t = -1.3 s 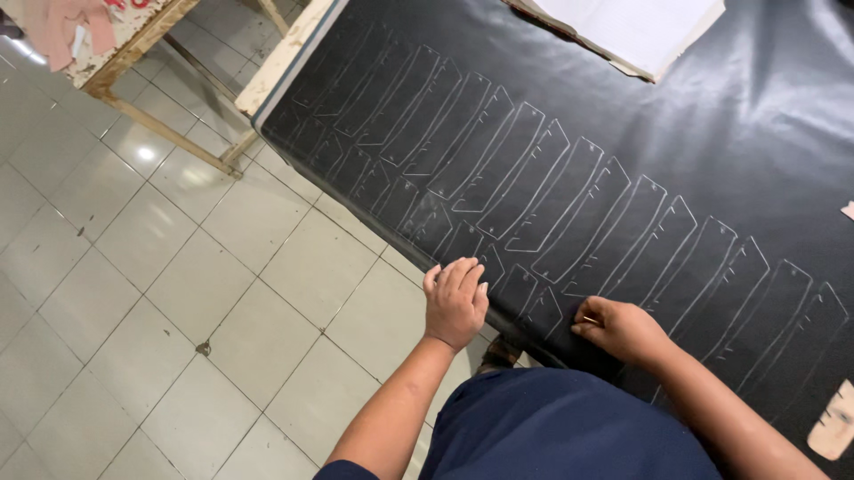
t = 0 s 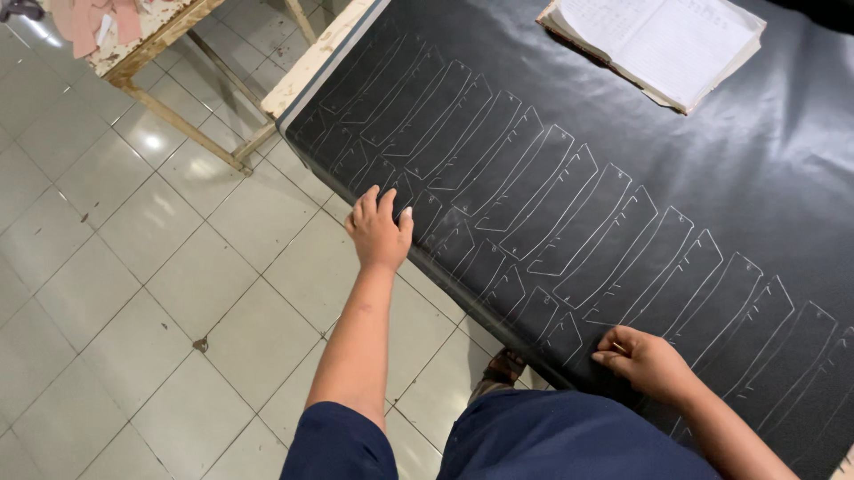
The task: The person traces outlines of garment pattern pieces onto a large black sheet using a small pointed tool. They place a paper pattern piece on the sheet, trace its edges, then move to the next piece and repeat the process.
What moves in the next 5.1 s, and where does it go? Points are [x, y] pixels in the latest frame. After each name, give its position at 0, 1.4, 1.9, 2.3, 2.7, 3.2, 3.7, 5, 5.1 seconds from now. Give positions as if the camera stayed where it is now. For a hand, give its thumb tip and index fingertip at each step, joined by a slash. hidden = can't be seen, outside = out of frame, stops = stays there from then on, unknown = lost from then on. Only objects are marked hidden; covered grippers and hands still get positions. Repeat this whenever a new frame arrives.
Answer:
small notched beige pattern piece: outside outside outside outside outside outside outside [846, 479] [845, 479]
thin gold pointed tracing tool: [617, 347] [658, 374] [655, 373] [653, 371] [685, 398] [749, 447] outside outside outside
left hand: [406, 211]/[390, 190] [424, 163]/[414, 143] [489, 196]/[483, 171] [539, 236]/[539, 208] [586, 280]/[594, 252] [647, 334]/[656, 304] [693, 389]/[712, 361] [783, 465]/[818, 452] [782, 466]/[815, 453]
right hand: [597, 357]/[601, 354] [641, 373]/[641, 365] [638, 373]/[641, 366] [639, 373]/[640, 366] [669, 395]/[667, 387] [735, 443]/[729, 434] outside/[850, 476] outside/[832, 470] outside/[832, 472]

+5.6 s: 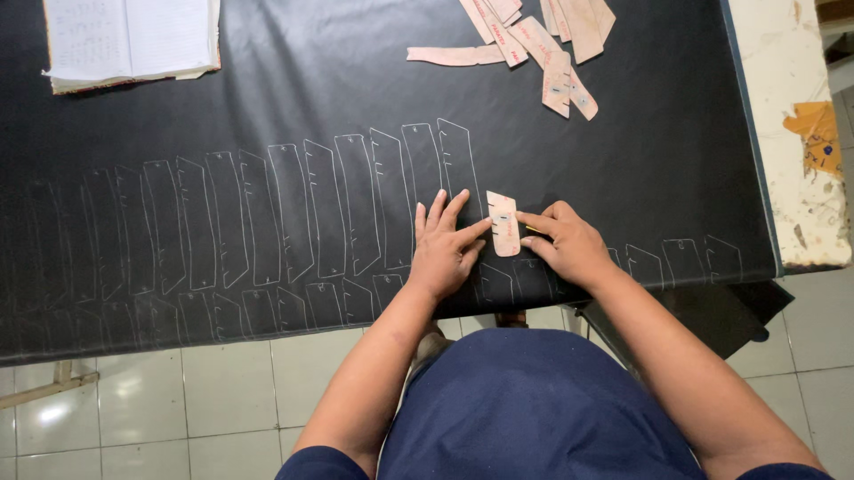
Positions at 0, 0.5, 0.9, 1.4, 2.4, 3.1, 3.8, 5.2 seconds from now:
thin gold pointed tracing tool: [534, 228] [533, 229] [532, 229] [530, 230] [496, 233] [500, 218] [495, 200] [521, 195]
left hand: [481, 245]/[490, 221] [486, 246]/[491, 219] [491, 247]/[488, 217] [491, 247]/[488, 217] [516, 270]/[510, 237] [504, 279]/[510, 245] [501, 261]/[511, 239] [492, 235]/[499, 229]
right hand: [526, 243]/[517, 216] [522, 246]/[517, 216] [520, 245]/[517, 215] [519, 246]/[517, 216] [493, 230]/[494, 230] [493, 223]/[497, 222] [489, 202]/[491, 199] [522, 196]/[523, 193]

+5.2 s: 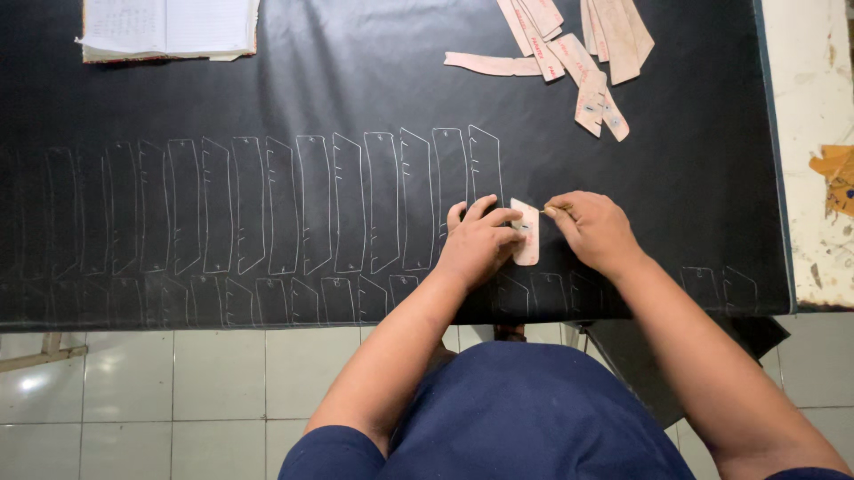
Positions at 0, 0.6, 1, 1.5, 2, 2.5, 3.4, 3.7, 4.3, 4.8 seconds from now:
small notched beige pattern piece: [526, 232] [526, 233] [526, 233] [526, 233] [525, 232] [532, 230] [557, 232] stops
thin gold pointed tracing tool: [548, 209] [544, 263] [528, 268] [541, 230] [534, 225] [552, 231] [588, 238] [587, 237] [584, 240] [574, 209]
left hand: [514, 247]/[521, 241] [514, 248]/[515, 242] [514, 248]/[515, 241] [514, 249]/[512, 241] [512, 249]/[512, 242] [520, 226]/[509, 215] [544, 252]/[543, 226] [544, 252]/[544, 225] [545, 252]/[545, 226] [553, 276]/[556, 245]
right hand: [550, 211]/[550, 208] [542, 271]/[542, 264] [528, 275]/[527, 267] [549, 234]/[545, 228] [546, 226]/[546, 225] [538, 245]/[541, 231] [573, 242]/[571, 223] [574, 243]/[571, 224] [572, 245]/[571, 225] [571, 214]/[567, 211]

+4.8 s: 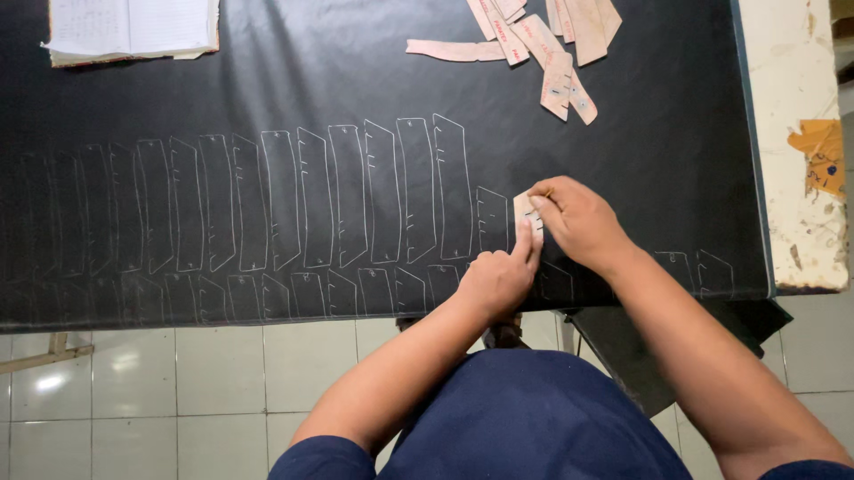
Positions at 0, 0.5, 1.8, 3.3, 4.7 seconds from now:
thin gold pointed tracing tool: [539, 195] [522, 197] [551, 192] [559, 227] [529, 236]
left hand: [526, 264]/[530, 232] [523, 265]/[534, 236] [526, 255]/[535, 237] [513, 244]/[526, 241] [511, 240]/[525, 233]
right hand: [536, 200]/[533, 197] [515, 199]/[517, 197] [546, 195]/[546, 192] [555, 230]/[554, 226] [532, 240]/[533, 236]

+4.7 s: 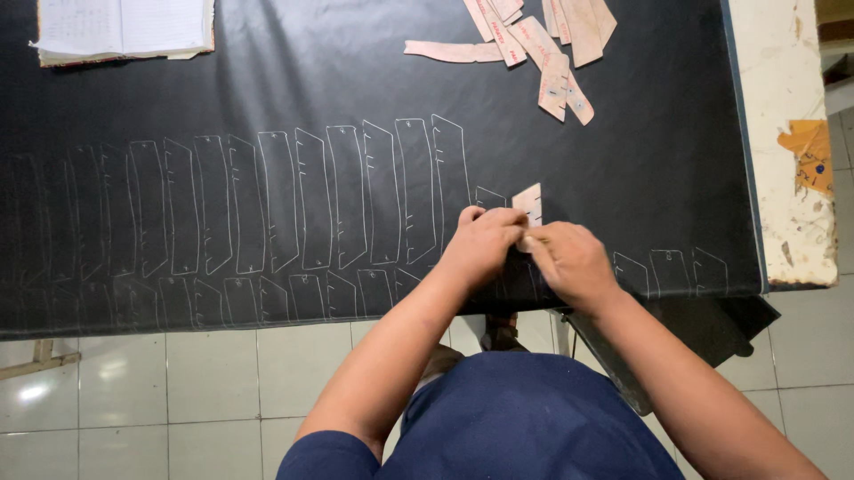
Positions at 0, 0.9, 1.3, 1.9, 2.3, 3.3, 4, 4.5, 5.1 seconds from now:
small notched beige pattern piece: [530, 216] [525, 218] [535, 214] [560, 218] [558, 215] stops
thin gold pointed tracing tool: [528, 236] [546, 227] [553, 223] [589, 216] [588, 212] [586, 214] [569, 211] [555, 208] [555, 196]
left hand: [510, 241]/[523, 233] [506, 258]/[521, 239] [508, 227]/[510, 213] [538, 247]/[538, 217] [546, 245]/[545, 213] [546, 245]/[544, 216] [560, 264]/[553, 228] [560, 264]/[552, 230] [552, 270]/[560, 238]
right hand: [531, 240]/[532, 236] [561, 212]/[552, 210] [534, 237]/[542, 217] [571, 229]/[583, 215] [577, 232]/[572, 198] [574, 234]/[570, 198] [560, 207]/[559, 207] [547, 216]/[551, 216] [549, 202]/[553, 201]

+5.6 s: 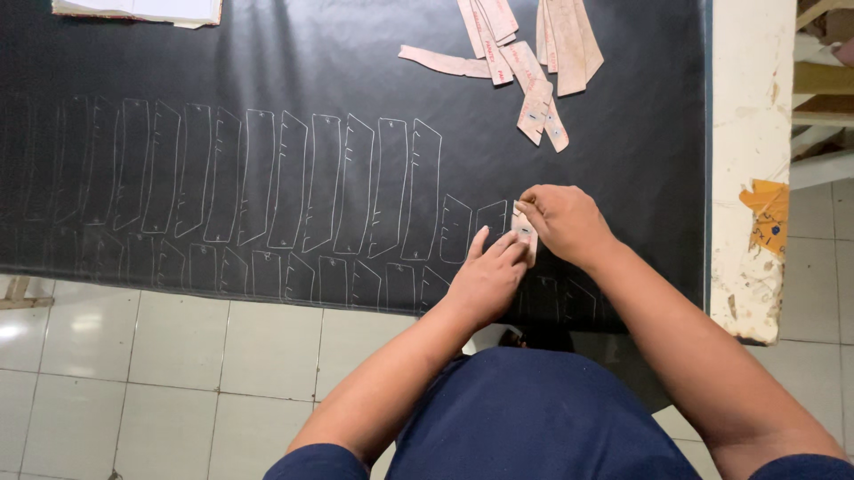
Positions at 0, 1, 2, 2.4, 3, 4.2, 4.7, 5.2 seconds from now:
small notched beige pattern piece: [526, 233] [525, 235] [525, 236] [526, 235] [524, 236] [559, 238] stops
thin gold pointed tracing tool: [526, 201] [553, 212] [523, 282] [547, 264] [542, 233] [590, 242] [591, 250] [591, 253]
left hand: [514, 276]/[521, 262] [507, 253]/[517, 251] [511, 249]/[520, 246] [514, 252]/[519, 249] [512, 252]/[514, 247] [543, 258]/[545, 231] stops
right hand: [520, 203]/[523, 202] [552, 211]/[552, 211] [522, 288]/[521, 275] [549, 269]/[549, 260] [543, 237]/[542, 233] [570, 250]/[574, 244] [570, 253]/[572, 232] [571, 253]/[571, 231]

